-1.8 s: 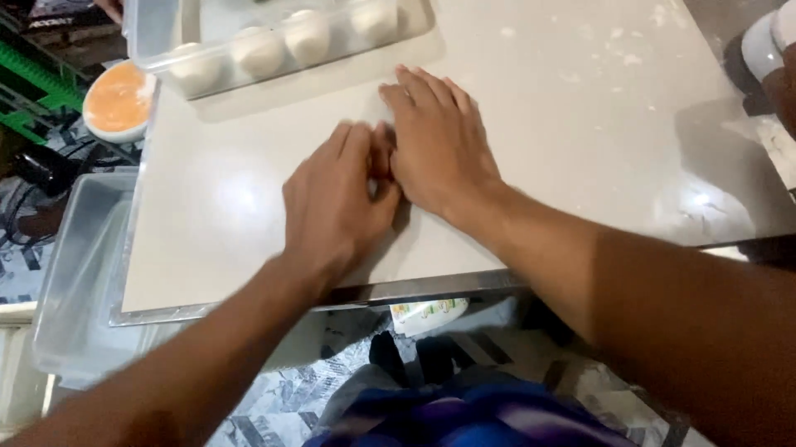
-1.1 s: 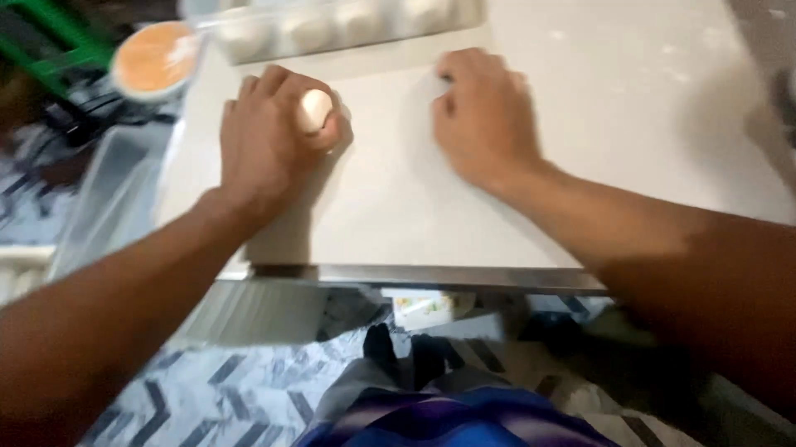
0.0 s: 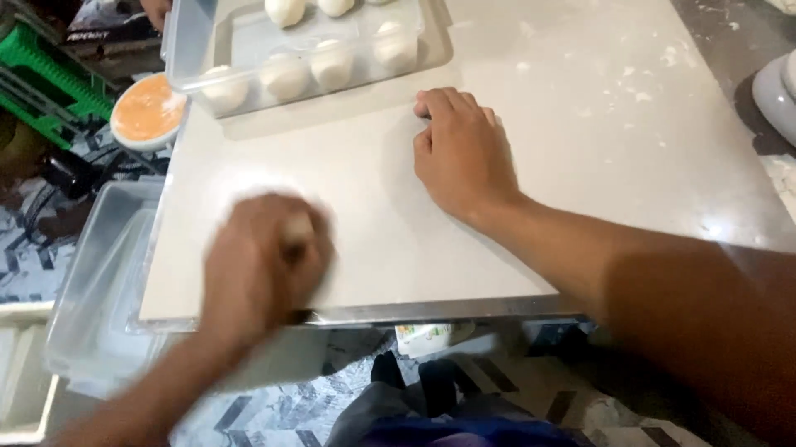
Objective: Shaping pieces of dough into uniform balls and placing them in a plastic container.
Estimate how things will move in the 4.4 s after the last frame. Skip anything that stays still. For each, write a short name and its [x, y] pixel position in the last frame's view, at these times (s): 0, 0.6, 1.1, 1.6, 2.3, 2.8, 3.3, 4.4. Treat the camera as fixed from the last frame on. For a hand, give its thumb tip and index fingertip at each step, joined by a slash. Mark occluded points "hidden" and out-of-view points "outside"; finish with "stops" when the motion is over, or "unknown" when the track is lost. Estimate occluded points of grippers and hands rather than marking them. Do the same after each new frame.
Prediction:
white dough ball: [296, 231] [301, 171] [275, 174] [201, 178] outside [249, 10] [246, 36] [246, 36]
left hand: [320, 234]/[312, 222] [345, 188]/[318, 164] [261, 186]/[283, 177] [218, 149]/[252, 152] [240, 153]/[251, 159] [254, 149]/[257, 156] [262, 156]/[259, 158] [251, 135]/[299, 159]
right hand: [429, 134]/[423, 111] [424, 134]/[425, 117] [267, 213]/[316, 163] [252, 198]/[264, 147] [260, 12]/outside [279, 47]/[289, 8] [590, 84]/[638, 61] [219, 102]/[288, 120]

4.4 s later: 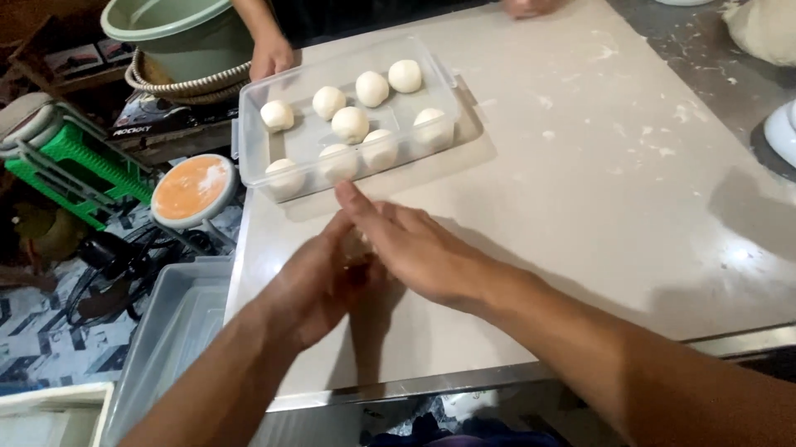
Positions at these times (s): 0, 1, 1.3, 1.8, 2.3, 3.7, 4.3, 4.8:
white dough ball: [357, 245] hidden hidden [358, 225] [401, 347] [366, 216] [364, 232] [362, 246]
left hand: [352, 214]/[382, 232] [491, 268]/[482, 259] [503, 256]/[492, 241] [372, 238]/[369, 213] [417, 344]/[421, 322] [381, 222]/[369, 213] [444, 250]/[436, 247] [381, 246]/[371, 239]
right hand: [350, 193]/[374, 199] [494, 182]/[509, 182] [493, 184]/[511, 182] [489, 179]/[503, 178] [468, 196]/[482, 193] [479, 191]/[497, 186] [471, 210]/[484, 199] [465, 221]/[476, 182]

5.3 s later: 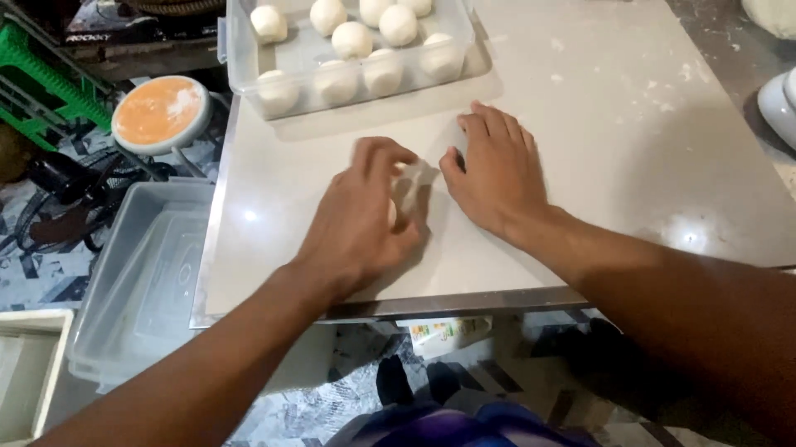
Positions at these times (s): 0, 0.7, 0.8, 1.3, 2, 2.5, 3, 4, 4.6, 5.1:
white dough ball: [352, 41] [352, 41] [352, 41] [352, 41] [352, 41] [352, 41] [352, 41] [352, 41] [352, 41] [301, 156]
white dough ball: [397, 209] [385, 208] [395, 190] [288, 31] [307, 66] [257, 81] [257, 81] [257, 81] [257, 81] [218, 191]
clear plastic container: [351, 47] [351, 47] [351, 47] [351, 47] [351, 47] [351, 47] [351, 47] [351, 47] [337, 55] [304, 152]
left hand: [420, 215]/[409, 170] [311, 189]/[300, 188] [309, 189]/[296, 187] [319, 188]/[309, 181] [336, 186]/[320, 182] [366, 195]/[356, 182] [362, 190]/[350, 179] [363, 192]/[355, 184] [251, 101]/[256, 116] [230, 226]/[241, 236]
right hand: [451, 153]/[465, 118] [358, 223]/[386, 202] [366, 194]/[399, 184] [277, 9]/[302, 26] [322, 67]/[342, 36] [497, 142]/[516, 159] [566, 185]/[587, 208] [577, 167]/[590, 197] [491, 47]/[500, 93] [430, 117]/[445, 131]

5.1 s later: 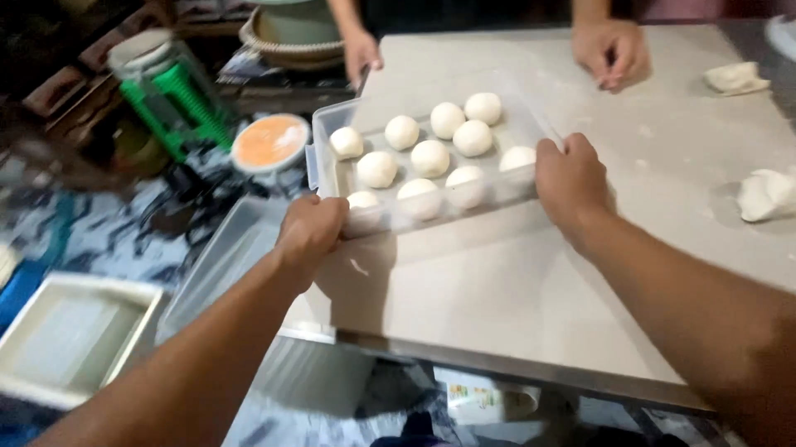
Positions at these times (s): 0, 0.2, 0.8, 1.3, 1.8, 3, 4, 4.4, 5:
white dough ball: [430, 158] [406, 186] [383, 333] outside hidden hidden hidden hidden hidden
white dough ball: [377, 169] [348, 201] [326, 376] outside hidden hidden hidden hidden hidden
clear plastic container: [432, 155] [406, 185] [382, 298] outside hidden hidden hidden hidden hidden
left hand: [340, 208]/[344, 219] [308, 246]/[312, 247] [318, 393]/[321, 359] outside unknown
right hand: [541, 149]/[550, 164] [521, 161]/[534, 172] [509, 160]/[502, 164] [198, 417]/[206, 415] outside unknown

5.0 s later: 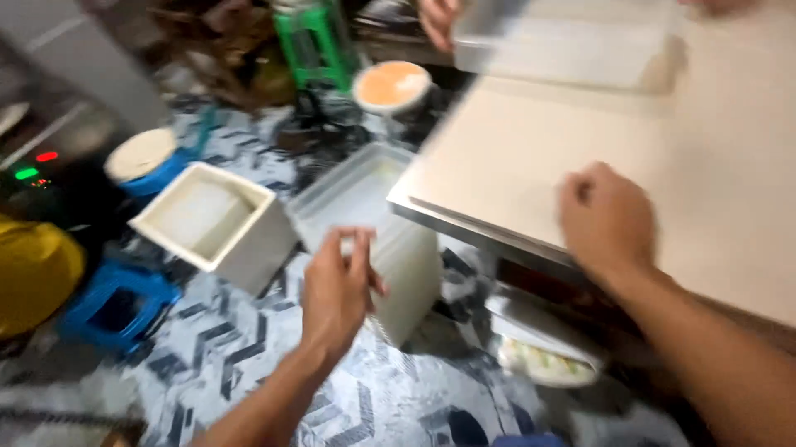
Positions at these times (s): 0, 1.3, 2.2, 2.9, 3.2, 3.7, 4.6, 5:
white dough ball: hidden hidden [574, 41] [592, 92] [578, 79] [556, 58] [610, 41] [654, 122]
left hand: [370, 236]/[379, 242] [580, 93]/[572, 91] [592, 37]/[578, 73] [639, 147]/[665, 130] [685, 105]/[675, 99] [553, 89]/[564, 68] [610, 74]/[613, 58] [652, 137]/[659, 135]
right hand: [573, 176]/[582, 193] outside [619, 57]/[611, 54] [770, 102]/[794, 100] [763, 97]/[787, 96] [774, 95]/[795, 96] [784, 95]/outside [790, 95]/outside

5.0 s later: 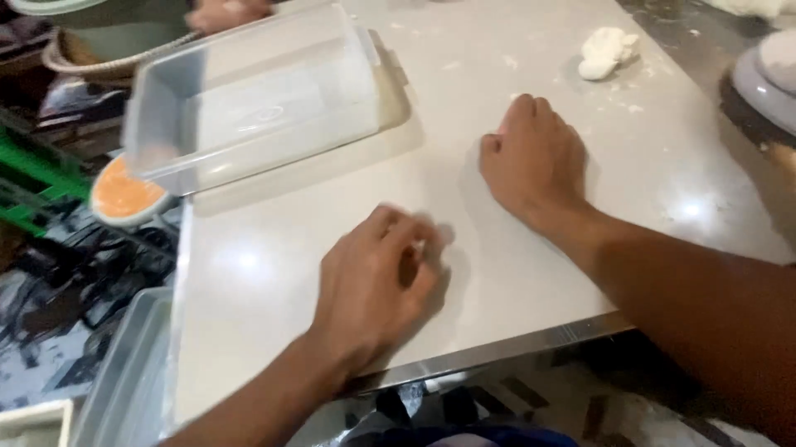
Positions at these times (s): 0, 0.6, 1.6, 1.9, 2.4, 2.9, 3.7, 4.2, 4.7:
white dough ball: [412, 258] [338, 198] [303, 229] [329, 262] [265, 294] [154, 151] [151, 189] stops
left hand: [421, 255]/[426, 244] [368, 198]/[353, 187] [331, 227]/[323, 225] [347, 267]/[342, 260] [208, 243]/[219, 245] [219, 260]/[225, 262] [228, 247]/[232, 244] [236, 243]/[222, 246] [236, 241]/[219, 244]
right hand: [493, 139]/[511, 133] [501, 149]/[516, 145] [478, 153]/[494, 148] [387, 186]/[395, 175] [257, 311]/[276, 260] [146, 168]/[187, 139] [393, 66]/[403, 69] [508, 167]/[525, 168] [509, 163]/[528, 162]

